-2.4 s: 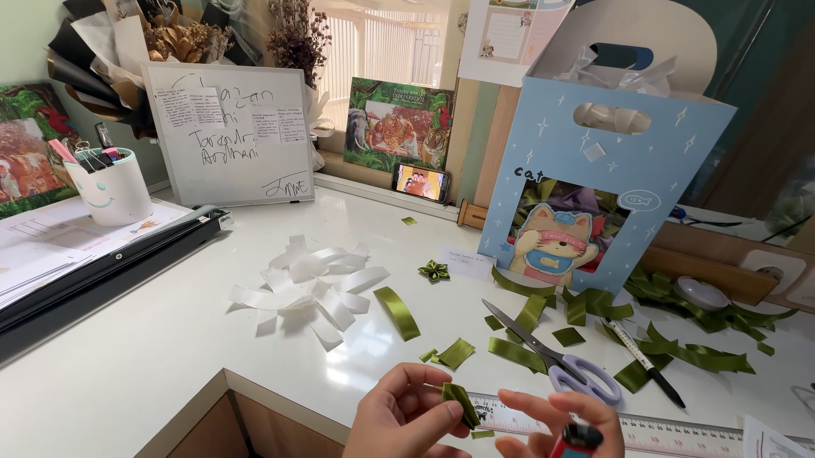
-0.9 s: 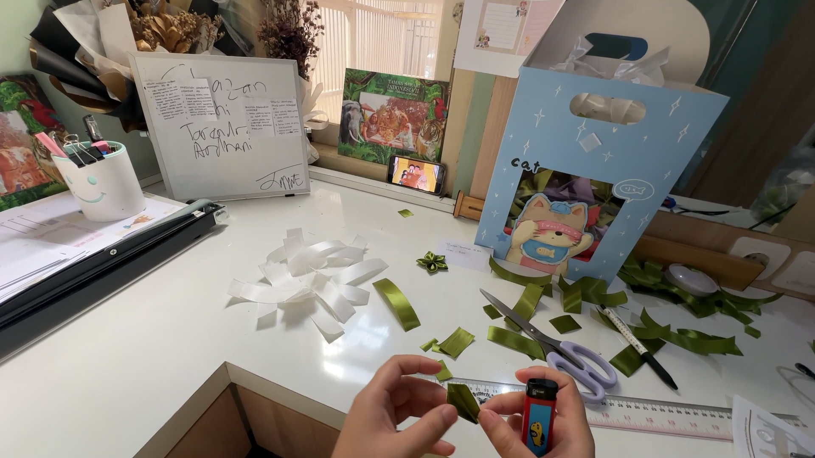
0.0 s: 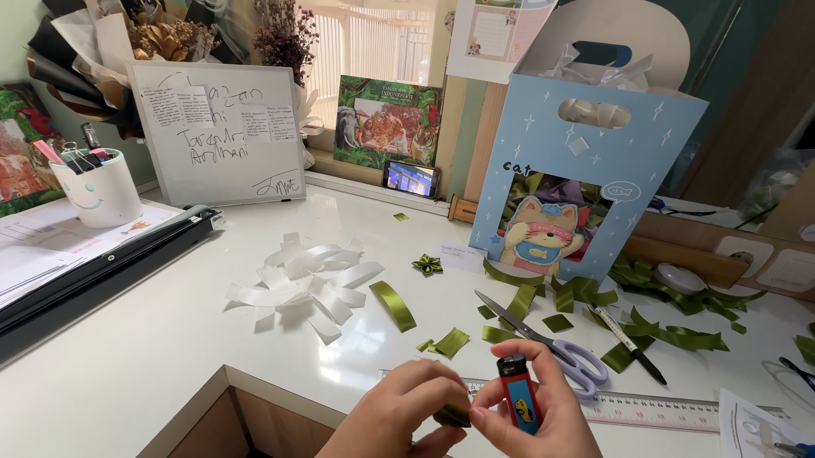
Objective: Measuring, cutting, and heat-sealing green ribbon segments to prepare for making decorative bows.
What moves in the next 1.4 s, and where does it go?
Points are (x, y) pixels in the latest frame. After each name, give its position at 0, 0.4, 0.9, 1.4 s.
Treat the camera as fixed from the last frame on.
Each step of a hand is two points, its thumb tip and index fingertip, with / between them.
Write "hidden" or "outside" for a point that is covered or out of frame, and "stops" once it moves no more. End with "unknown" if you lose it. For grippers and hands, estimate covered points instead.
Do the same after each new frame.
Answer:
red and blue lighter: (520, 396) (525, 401) (522, 412) (515, 409)
folded green ribbon piece: (451, 416) (432, 410) stops
left hand: (460, 430)/(465, 414) (455, 415)/(453, 416) (457, 420)/(452, 383) (456, 427)/(458, 365)
right hand: (470, 406)/(491, 357) (469, 411)/(492, 359) (458, 417)/(490, 362) (460, 420)/(485, 358)

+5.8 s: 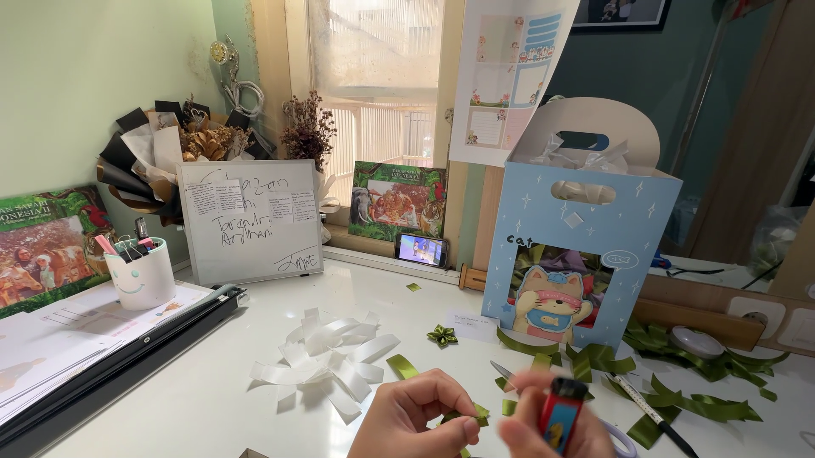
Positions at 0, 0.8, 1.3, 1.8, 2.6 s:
red and blue lighter: hidden (575, 414) (564, 405) (590, 410) (557, 415)
left hand: (478, 424)/(474, 423) (490, 431)/(487, 425) (491, 427)/(484, 412) stops

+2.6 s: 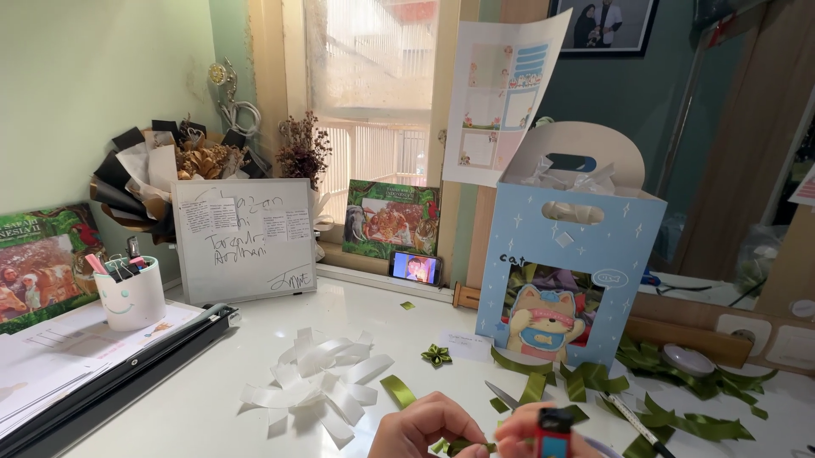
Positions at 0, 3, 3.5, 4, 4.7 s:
red and blue lighter: (554, 438) hidden hidden hidden (505, 437)
folded green ribbon piece: (458, 447) (516, 448) (498, 438) (487, 430) (441, 432)
left hand: (491, 446)/(483, 438) (516, 438)/(512, 427) (502, 429)/(493, 422) (486, 424)/(480, 417) (439, 425)/(435, 405)

